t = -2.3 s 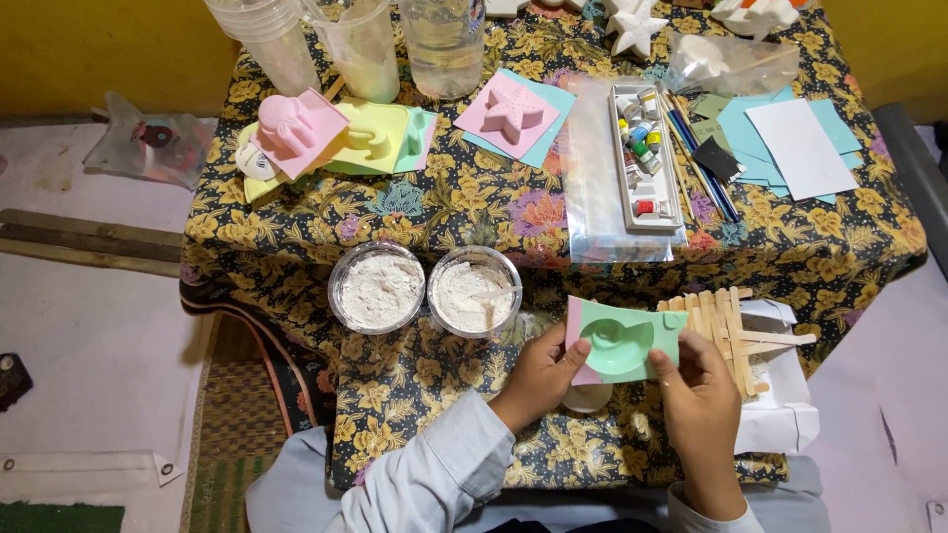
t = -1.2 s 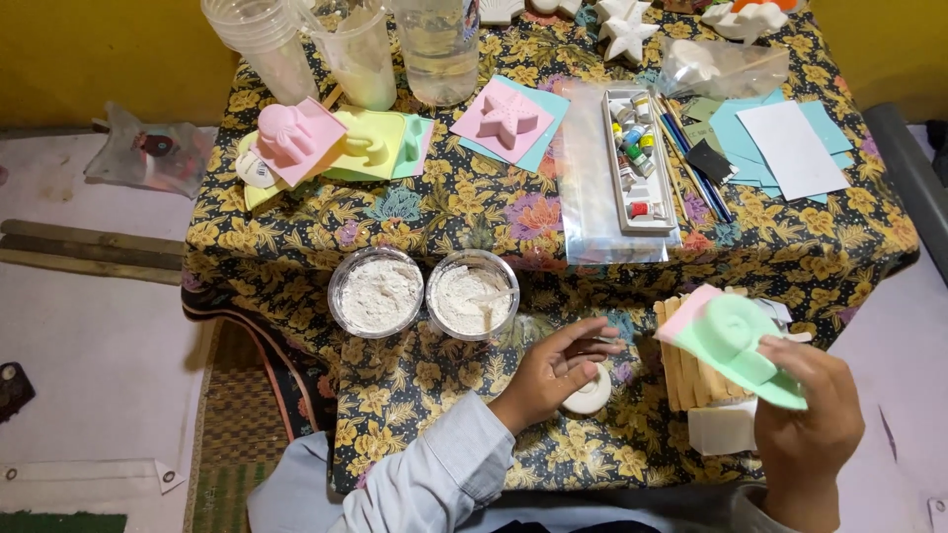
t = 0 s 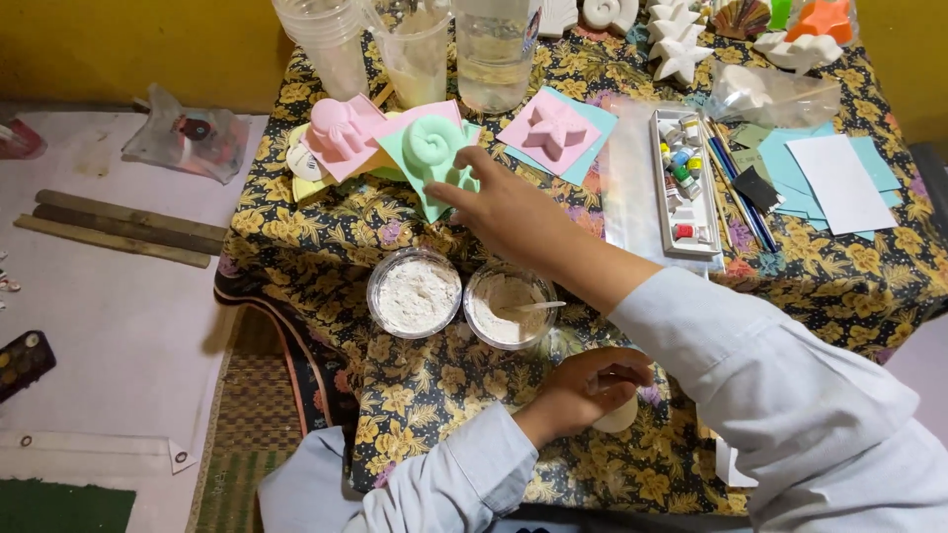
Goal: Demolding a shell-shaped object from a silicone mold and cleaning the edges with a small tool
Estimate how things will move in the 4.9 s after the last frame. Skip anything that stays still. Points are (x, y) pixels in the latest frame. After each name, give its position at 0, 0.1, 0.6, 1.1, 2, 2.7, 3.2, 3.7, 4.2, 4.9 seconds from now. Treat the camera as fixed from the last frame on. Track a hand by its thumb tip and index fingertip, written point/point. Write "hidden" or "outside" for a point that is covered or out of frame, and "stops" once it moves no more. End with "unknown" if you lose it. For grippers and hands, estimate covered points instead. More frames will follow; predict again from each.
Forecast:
white plaster shell cast: (615, 412) (615, 412) (615, 412) (600, 410) (639, 407) (633, 384) (621, 355) (616, 352) stops
woven popsicle stick rack: (756, 411) (756, 411) (756, 411) (756, 411) (756, 411) (756, 411) (759, 388) (793, 385) (864, 237) (854, 248)
white paper box of plaster scraps: (732, 459) (732, 459) (732, 459) (732, 459) (732, 459) (732, 459) (732, 459) (732, 459) (732, 459) (827, 412)
left hand: (630, 398)/(647, 367) (632, 397)/(647, 367) (610, 367)/(626, 351) (593, 349)/(615, 348) (595, 333)/(638, 348) (616, 363)/(628, 363) (603, 342)/(618, 336) (599, 339)/(614, 325) (597, 341)/(616, 324) (597, 343)/(621, 320)
right hand: (461, 211)/(432, 188) (485, 205)/(441, 186) (652, 308)/(636, 283) (576, 437)/(606, 382) (686, 385)/(632, 362) (696, 391)/(641, 364) (779, 405)/(798, 403) (845, 409)/(871, 372) (892, 279)/outside (679, 398)/(689, 407)

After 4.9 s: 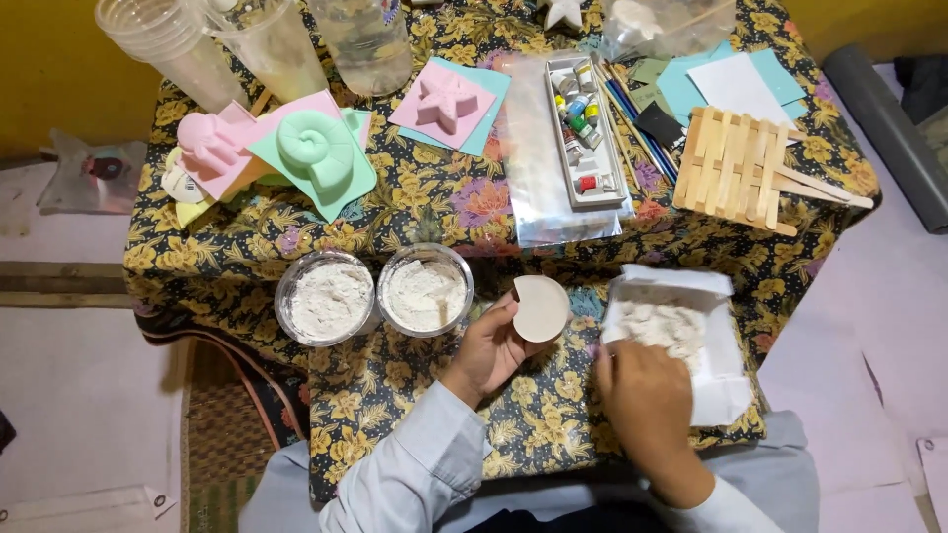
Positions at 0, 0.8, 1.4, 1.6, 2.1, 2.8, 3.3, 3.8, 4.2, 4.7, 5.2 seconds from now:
white paper box of plaster scraps: (677, 343) (621, 350) (566, 362) stops
small wooden scraping stick: hidden hidden (645, 374) (645, 374) (637, 369) (715, 333) (758, 294) (624, 316) (600, 298) (578, 304) (579, 303)
small green-backed sandpaper scrap: hidden hidden (675, 346) (675, 346) (675, 346) (687, 338) (691, 328) stops
left hand: (515, 309)/(542, 282) (511, 308)/(540, 279) (509, 316)/(543, 281) (509, 319)/(545, 285) (506, 316)/(542, 280) (504, 316)/(544, 282) (514, 321)/(545, 281) (547, 318)/(542, 274) stops
right hand: (603, 349)/(615, 356) (658, 419)/(652, 409) (592, 430)/(592, 424) (593, 431)/(592, 423) (639, 378)/(648, 365) (702, 354)/(708, 352) (760, 308)/(752, 293) (630, 325)/(630, 311) (612, 299)/(605, 289) (595, 305)/(588, 300) (596, 307)/(589, 303)

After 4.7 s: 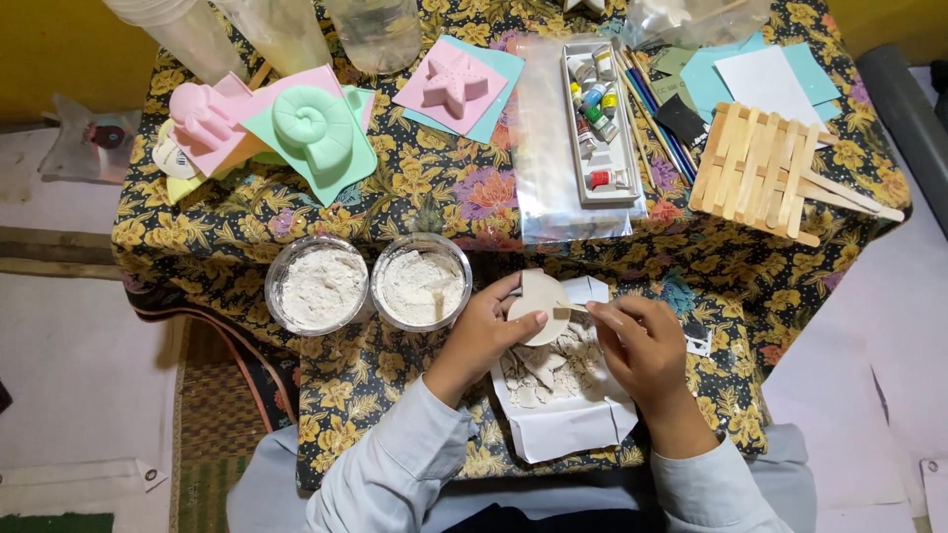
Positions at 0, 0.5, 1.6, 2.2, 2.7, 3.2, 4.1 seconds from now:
white plaster shell cast: (538, 306) (539, 304) (538, 307) (546, 320) (546, 325) (552, 338) (552, 349)
small wooden scraping stick: (579, 308) (580, 307) (579, 309) (584, 315) (582, 324) stops
left hand: (544, 314)/(533, 270) (542, 315)/(533, 269) (544, 314)/(536, 264) (551, 334)/(549, 282) (550, 337)/(549, 289) (554, 354)/(558, 305) (558, 368)/(562, 320)

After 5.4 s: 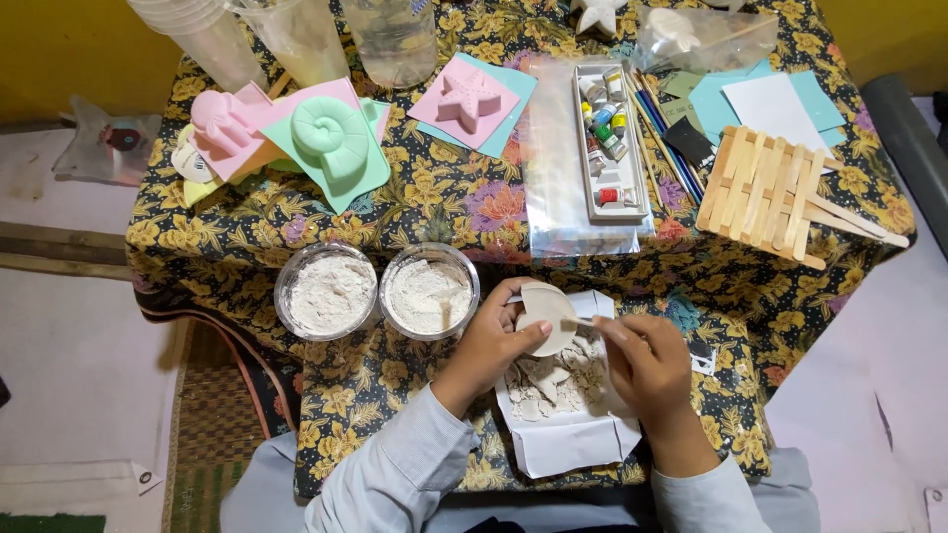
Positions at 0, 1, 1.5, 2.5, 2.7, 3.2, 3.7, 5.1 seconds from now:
white plaster shell cast: (545, 318) (537, 310) (533, 306) (532, 306) (534, 308) (550, 320) (537, 309) (531, 303)
small wooden scraping stick: (587, 321) (580, 328) (570, 340) (575, 332) (569, 346) (621, 333) (585, 328) (569, 335)
left hand: (547, 325)/(539, 285) (541, 315)/(521, 276) (537, 310)/(517, 273) (538, 311)/(516, 272) (539, 312)/(517, 273) (558, 333)/(541, 281) (545, 316)/(518, 284) (544, 312)/(518, 264)
right hand: (608, 323)/(598, 322) (592, 331)/(592, 329) (582, 342)/(580, 341) (590, 337)/(586, 332) (580, 347)/(576, 345) (626, 339)/(631, 334) (598, 333)/(597, 328) (587, 342)/(581, 338)

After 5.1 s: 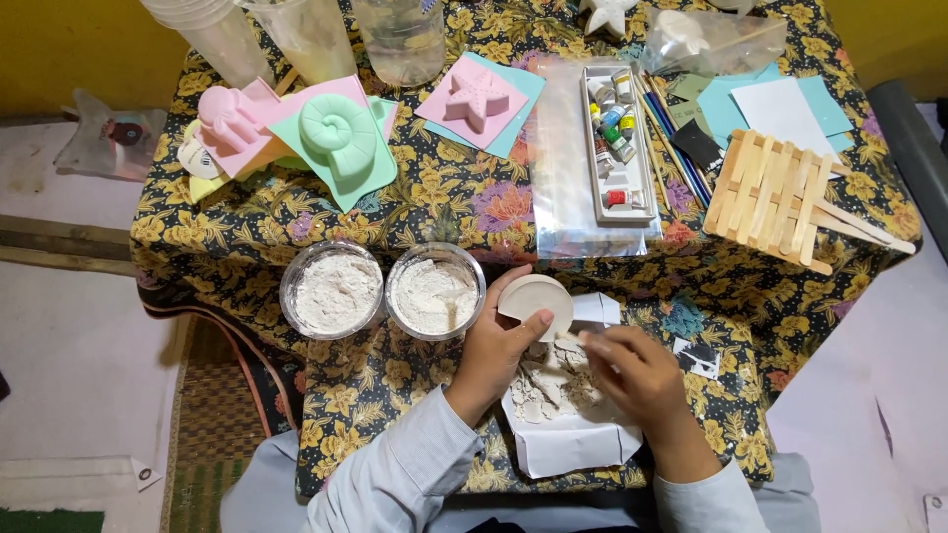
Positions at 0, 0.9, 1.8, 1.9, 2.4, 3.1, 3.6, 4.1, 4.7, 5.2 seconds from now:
small wooden scraping stick: (573, 338) (598, 336) (583, 330) (586, 325) (583, 344) (592, 329) (571, 342) (575, 339) (566, 345) (566, 347)
left hand: (550, 314)/(524, 266) (556, 321)/(524, 289) (555, 317)/(530, 285) (555, 317)/(530, 285) (555, 319)/(531, 288) (553, 327)/(546, 289) (553, 320)/(533, 283) stops
right hand: (591, 344)/(586, 340) (606, 338)/(610, 337) (603, 328)/(596, 330) (607, 325)/(599, 327) (598, 341)/(589, 338) (605, 334)/(604, 326) (591, 341)/(584, 342) (594, 343)/(585, 341) (584, 346)/(580, 350) (583, 351)/(577, 355)

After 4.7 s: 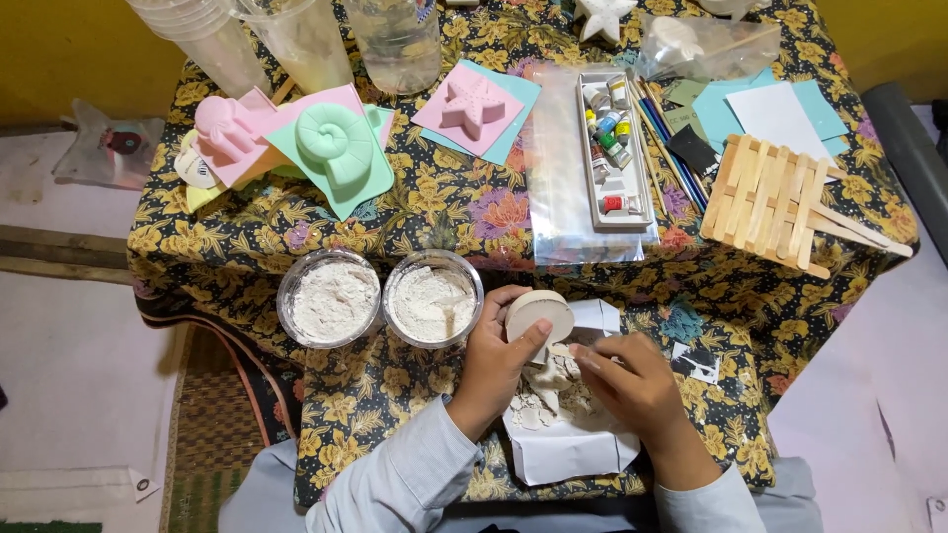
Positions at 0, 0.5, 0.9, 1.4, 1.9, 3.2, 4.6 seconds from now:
small wooden scraping stick: (564, 351) (565, 353) (564, 355) (568, 354) (569, 349) (566, 351) (576, 375)
right hand: (583, 352)/(578, 356) (581, 356)/(575, 361) (576, 358)/(573, 362) (575, 364)/(574, 357) (583, 355)/(577, 358) (580, 355)/(574, 357) (579, 382)/(576, 371)

